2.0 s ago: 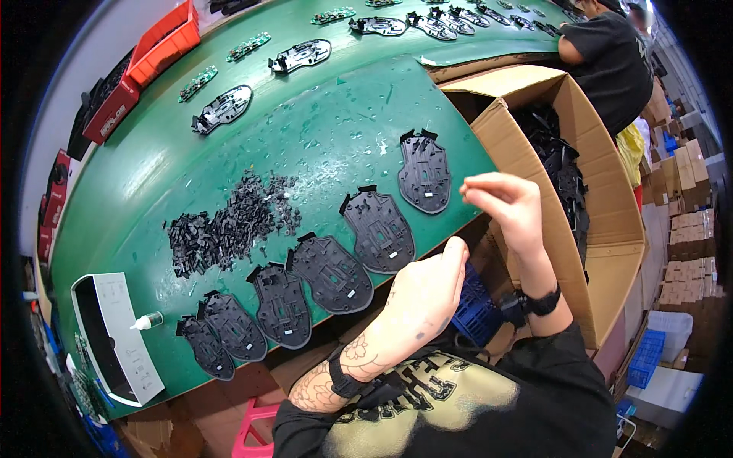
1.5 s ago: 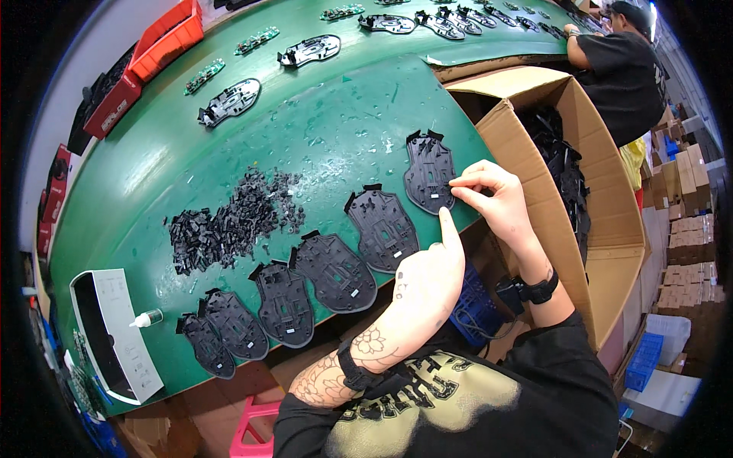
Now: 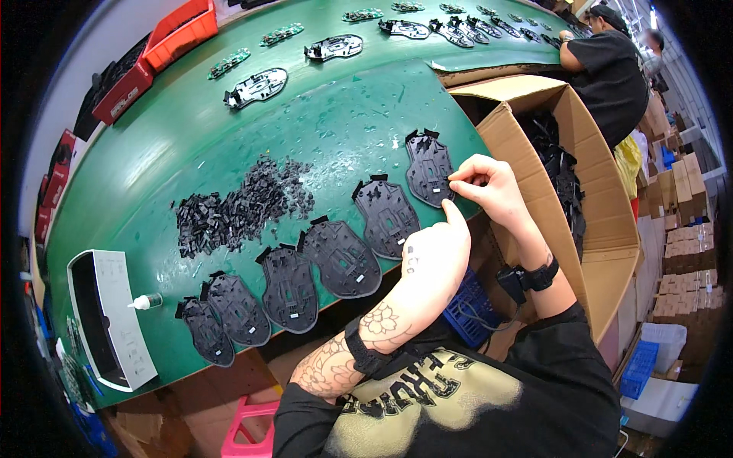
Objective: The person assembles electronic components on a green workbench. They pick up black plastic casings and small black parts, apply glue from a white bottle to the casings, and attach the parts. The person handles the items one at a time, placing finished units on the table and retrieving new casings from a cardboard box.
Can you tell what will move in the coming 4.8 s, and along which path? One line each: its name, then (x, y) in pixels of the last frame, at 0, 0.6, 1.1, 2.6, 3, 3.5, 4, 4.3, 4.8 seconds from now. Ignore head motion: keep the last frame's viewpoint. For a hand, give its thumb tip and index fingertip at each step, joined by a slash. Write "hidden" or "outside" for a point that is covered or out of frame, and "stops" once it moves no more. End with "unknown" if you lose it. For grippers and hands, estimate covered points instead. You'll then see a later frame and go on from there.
handful of small black parts: hidden hidden (406, 293) hidden hidden hidden hidden hidden (404, 326)
left hand: (448, 238)/(445, 204) (473, 230)/(484, 222) (393, 260)/(438, 249) (436, 267)/(449, 275) (425, 242)/(425, 276) (425, 241)/(425, 276) unknown
right hand: (455, 186)/(455, 181) (453, 179)/(454, 171) (429, 295)/(425, 285) (447, 229)/(445, 224) (434, 224)/(428, 216) (429, 225)/(426, 219) (431, 225)/(430, 218) (425, 225)/(429, 219) (438, 317)/(430, 306)

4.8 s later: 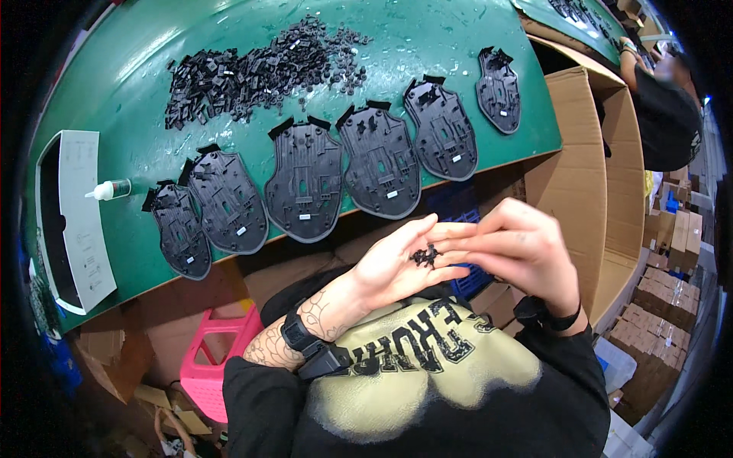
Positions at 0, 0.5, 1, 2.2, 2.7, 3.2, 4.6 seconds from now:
handful of small black parts: (425, 256) (415, 262) (409, 260) hidden (385, 278) (378, 285) hidden
left hand: (433, 213)/(475, 230) (416, 214)/(466, 224) (415, 221)/(450, 229) (401, 191)/(401, 244) (387, 236)/(428, 255) (367, 235)/(425, 239) (334, 211)/(379, 238)
right hand: (474, 254)/(471, 239) (444, 268)/(445, 258) (444, 260)/(434, 249) (426, 179)/(430, 170) (434, 249)/(430, 236) (405, 282)/(401, 273) (361, 199)/(356, 188)

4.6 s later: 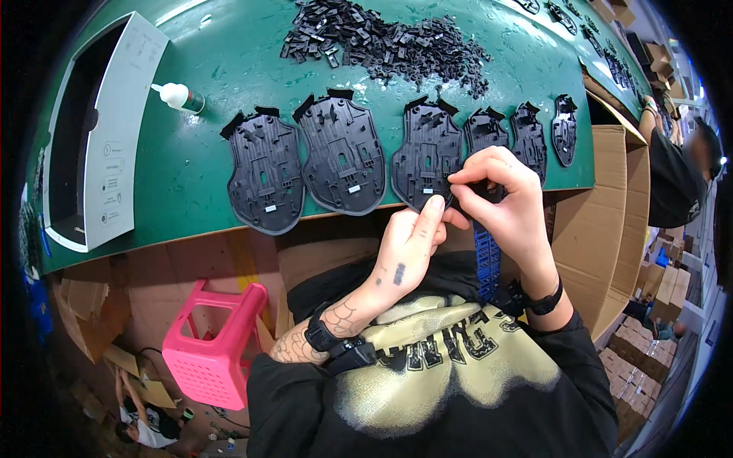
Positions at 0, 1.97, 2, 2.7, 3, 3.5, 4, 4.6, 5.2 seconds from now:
left hand: (434, 195)/(460, 229) (389, 230)/(445, 232) (388, 230)/(443, 235) (375, 186)/(404, 206) (379, 190)/(400, 208) (374, 187)/(400, 208) (379, 187)/(375, 223) (374, 191)/(378, 221) (380, 187)/(378, 216)
right hand: (462, 190)/(462, 178) (440, 244)/(441, 235) (441, 234)/(444, 225) (405, 171)/(395, 160) (407, 174)/(397, 165) (397, 171)/(394, 164) (417, 171)/(409, 164) (433, 146)/(429, 134) (400, 171)/(394, 163)

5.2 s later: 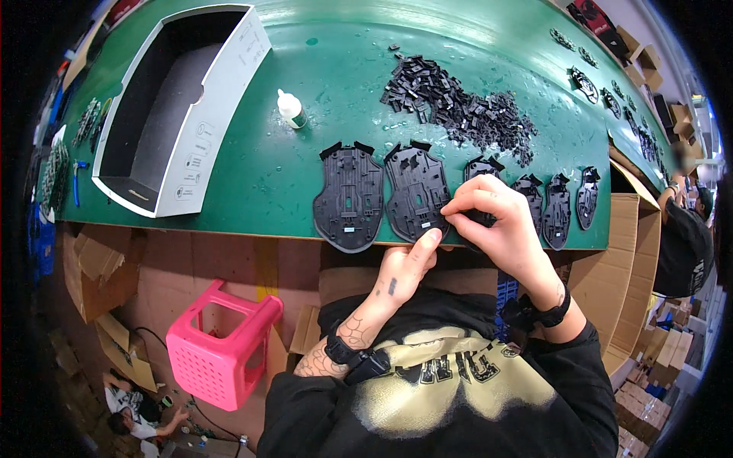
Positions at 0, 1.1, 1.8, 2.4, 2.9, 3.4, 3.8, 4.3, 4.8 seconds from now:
white glue bottle: (291, 110) (291, 110) (291, 110) (291, 110) (291, 110) (289, 106) (420, 228) (427, 224) (406, 231)
left hand: (436, 228)/(429, 252) (404, 262)/(447, 259) (355, 259)/(375, 289) (357, 233)/(373, 271) (358, 240)/(366, 277) (304, 110)/(280, 100) (420, 249)/(412, 203) (356, 256)/(361, 266) (360, 246)/(373, 254)
right hand: (457, 218)/(455, 210) (443, 302)/(437, 289) (398, 226)/(393, 214) (385, 221)/(388, 213) (387, 217)/(392, 211) (387, 212)/(389, 199) (445, 186)/(398, 231) (423, 221)/(425, 210) (388, 237)/(402, 217)

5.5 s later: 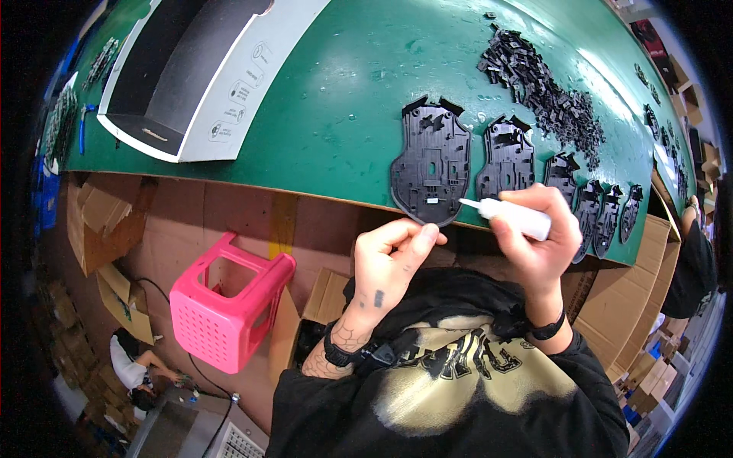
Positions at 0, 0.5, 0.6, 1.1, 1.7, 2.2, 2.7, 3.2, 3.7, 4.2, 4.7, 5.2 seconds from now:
white glue bottle: (512, 218) (548, 231) (544, 230) (544, 230) (572, 252) (570, 248) (600, 263) (588, 266) (605, 272) (611, 266) (607, 264) (628, 257)
left hand: (432, 231)/(437, 239) (503, 226)/(505, 239) (503, 227)/(505, 233) (500, 227)/(503, 231) (535, 238)/(532, 251) (531, 242)/(527, 244) (555, 258)/(548, 268) (558, 262)/(551, 270) (562, 284)/(558, 285) (573, 300)/(585, 250) (572, 296)/(583, 248) (567, 295)/(577, 247)
right hand: (490, 216)/(508, 200) (531, 228)/(548, 215) (528, 228)/(545, 212) (527, 229)/(543, 214) (559, 247)/(573, 239) (559, 244)/(571, 235) (591, 256)/(603, 250) (580, 261)/(590, 254) (598, 265)/(607, 261) (606, 259)/(613, 256) (601, 258)/(609, 255) (627, 249)/(630, 248)

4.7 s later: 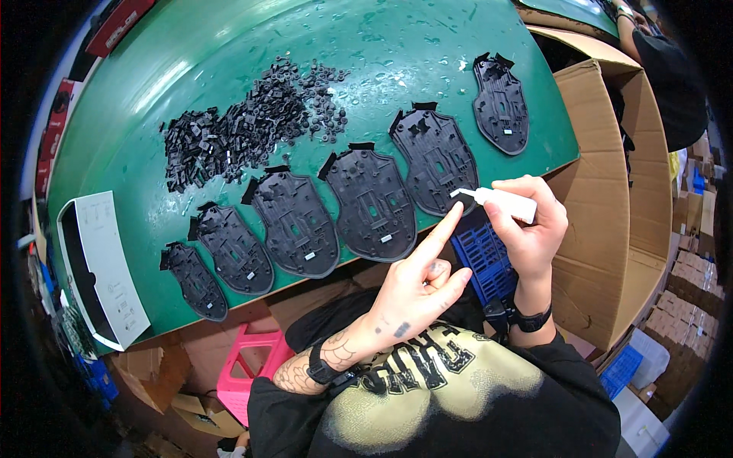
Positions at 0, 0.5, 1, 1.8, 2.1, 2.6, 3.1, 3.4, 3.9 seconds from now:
white glue bottle: (503, 203) (551, 160) (545, 152) (548, 137) (364, 52) (223, 67) stops
black plastic mouse casing: (196, 282) (196, 282) (196, 282) (196, 282) (196, 282) (196, 282) (199, 281) (187, 279) (178, 215)
left hand: (463, 277)/(450, 206) (457, 277)/(445, 208) (453, 277)/(441, 213) (239, 281)/(234, 244) (140, 181)/(146, 165) (188, 261)/(167, 231) (192, 257)/(172, 242) (179, 260)/(162, 239) (170, 183)/(159, 131)
right hand: (485, 203)/(499, 188) (540, 152)/(546, 147) (533, 144)/(539, 141) (544, 155)/(539, 120) (378, 78)/(364, 45) (234, 80)/(228, 60) (300, 63)/(286, 57) (306, 63)/(306, 56) (319, 38)/(308, 32)

